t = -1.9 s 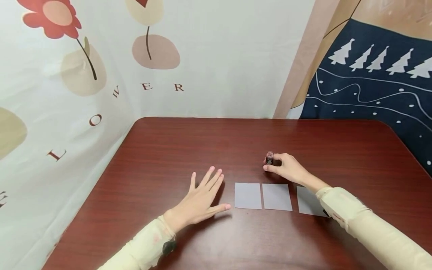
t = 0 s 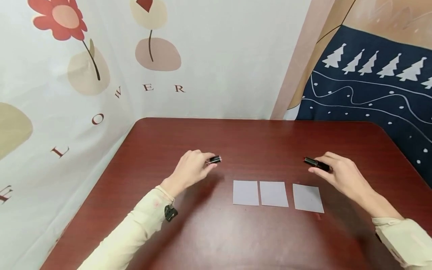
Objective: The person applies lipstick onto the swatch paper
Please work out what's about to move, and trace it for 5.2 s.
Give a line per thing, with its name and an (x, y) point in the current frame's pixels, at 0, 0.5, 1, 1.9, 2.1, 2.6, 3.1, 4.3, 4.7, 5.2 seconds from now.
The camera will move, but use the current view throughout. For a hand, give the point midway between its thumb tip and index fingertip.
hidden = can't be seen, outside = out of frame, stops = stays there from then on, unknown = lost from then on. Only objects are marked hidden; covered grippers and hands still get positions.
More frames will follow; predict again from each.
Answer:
black lipstick tube: (317, 164) (308, 162) (302, 160) (280, 172) (277, 179) (276, 179) (272, 178) (263, 177) (262, 172) (259, 177)
lipstick cap with pink top: (215, 160) (223, 157) (220, 165) stops
left hand: (212, 164) (220, 161) (217, 170) (266, 173) (273, 170) (272, 168) (268, 168) (261, 168) (251, 181) (233, 193)
right hand: (303, 170) (297, 165) (293, 164) (273, 177) (268, 181) (267, 183) (271, 182) (261, 184) (260, 180) (252, 175)

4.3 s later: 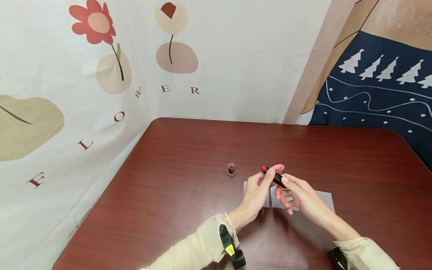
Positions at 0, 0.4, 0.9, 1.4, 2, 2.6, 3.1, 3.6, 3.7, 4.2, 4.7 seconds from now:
black lipstick tube: (275, 177) (275, 172) (270, 178) (267, 174) (267, 174) (267, 175) (266, 177) (266, 178) (266, 179) stops
left hand: (273, 168) (262, 182) (244, 193) (244, 188) stops
right hand: (273, 185) (272, 180) (264, 176) (260, 173) (260, 175) (259, 176) (258, 177) (258, 180) stops

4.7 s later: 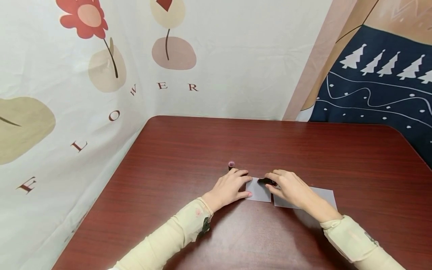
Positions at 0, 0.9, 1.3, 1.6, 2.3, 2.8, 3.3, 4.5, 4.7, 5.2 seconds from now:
black lipstick tube: (268, 181) (268, 185) (269, 186) (269, 187) (269, 190) (269, 192) (269, 194) (268, 198) stops
right hand: (260, 182) (260, 186) (261, 188) (261, 188) (261, 191) (261, 193) (260, 195) (261, 199) stops

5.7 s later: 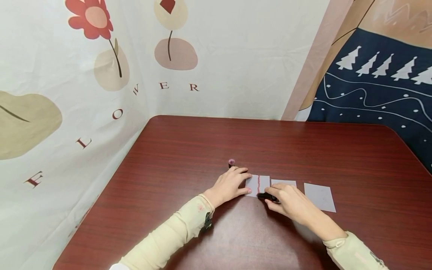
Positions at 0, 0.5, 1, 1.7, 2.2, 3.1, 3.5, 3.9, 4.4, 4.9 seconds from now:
black lipstick tube: (268, 197) (268, 197) (268, 197) (268, 198) (280, 182) (301, 175) (295, 177) stops
left hand: (246, 184) (246, 184) (246, 184) (245, 184) (245, 184) (266, 186) (271, 190) (271, 187) stops
right hand: (261, 198) (261, 199) (261, 199) (261, 199) (275, 185) (295, 176) (290, 176) stops

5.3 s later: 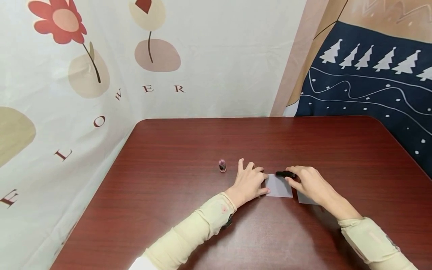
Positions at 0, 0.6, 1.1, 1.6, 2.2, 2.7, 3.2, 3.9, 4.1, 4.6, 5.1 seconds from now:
black lipstick tube: (286, 174) (285, 176) (286, 175) (286, 177) (287, 179) (287, 179) (287, 180) stops

